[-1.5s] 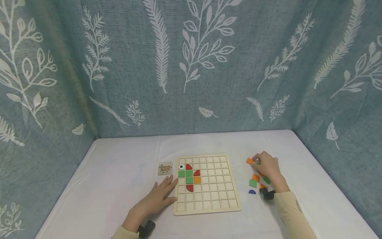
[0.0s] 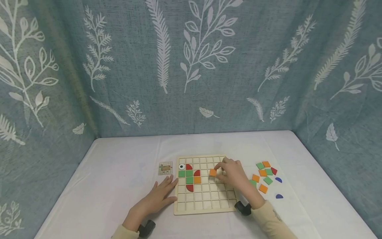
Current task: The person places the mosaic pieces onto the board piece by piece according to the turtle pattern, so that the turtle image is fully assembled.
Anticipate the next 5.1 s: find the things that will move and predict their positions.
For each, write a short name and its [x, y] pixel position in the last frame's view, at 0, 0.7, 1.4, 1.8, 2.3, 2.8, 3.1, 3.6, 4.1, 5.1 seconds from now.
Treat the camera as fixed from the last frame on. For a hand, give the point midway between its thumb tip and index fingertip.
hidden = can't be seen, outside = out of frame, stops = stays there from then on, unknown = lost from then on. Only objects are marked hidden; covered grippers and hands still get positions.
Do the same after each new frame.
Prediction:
orange square tile: [213, 173] [200, 184] [197, 188] stops
right hand: [207, 172] [195, 182] [192, 186] [192, 186] [194, 184] [202, 182] [211, 181] [225, 179] [239, 180] [242, 181]

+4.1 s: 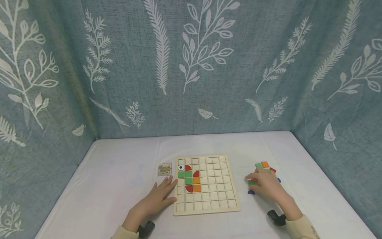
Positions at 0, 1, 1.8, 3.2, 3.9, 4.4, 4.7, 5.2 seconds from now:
green square tile: [252, 183] [251, 183] [237, 179] [208, 172] [204, 173] stops
right hand: [238, 181] [241, 181] [227, 178] [199, 170] [195, 171] [199, 168] [203, 168] [210, 169]

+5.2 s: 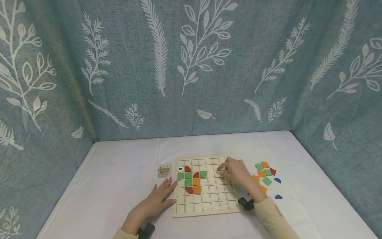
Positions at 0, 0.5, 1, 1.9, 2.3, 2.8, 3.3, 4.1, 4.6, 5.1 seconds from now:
orange square tile: [256, 179] hidden hidden [256, 178] [256, 178] [249, 178] [237, 176] [216, 177] [208, 179] [204, 181]
right hand: [210, 170] [221, 171] [233, 172] [246, 176] [248, 177] [241, 176] [229, 174] [208, 175] [200, 179] [197, 180]

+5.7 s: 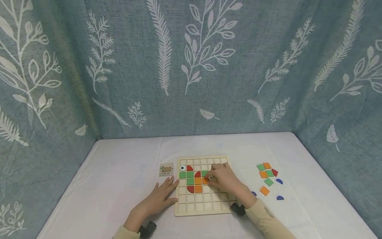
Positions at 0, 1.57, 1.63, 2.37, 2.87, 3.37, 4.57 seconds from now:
green square tile: [261, 167] hidden hidden [261, 167] [261, 167] [261, 167] [238, 171]
right hand: [198, 180] [233, 170] [234, 169] [251, 165] [252, 165] [252, 166] [230, 170]

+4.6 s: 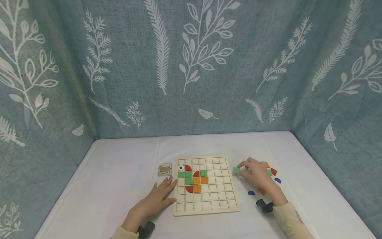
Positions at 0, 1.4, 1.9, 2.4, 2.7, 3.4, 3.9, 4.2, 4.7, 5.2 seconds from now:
green square tile: [236, 171] [213, 184] [207, 187] stops
right hand: [229, 169] [206, 182] [199, 185] [197, 186] [197, 186] [208, 182] [223, 176] [232, 174] [247, 170] [251, 172]

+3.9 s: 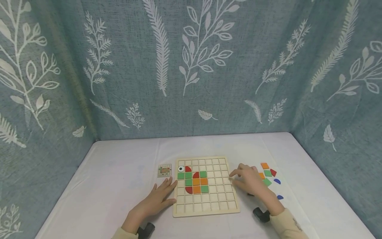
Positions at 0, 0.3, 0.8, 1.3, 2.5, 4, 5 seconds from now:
orange square tile: [261, 175] [261, 175] [260, 175] [260, 176] [255, 175] [225, 175] [211, 174]
right hand: [222, 177] [232, 175] [247, 171] [250, 173] [245, 173] [216, 174] [203, 173]

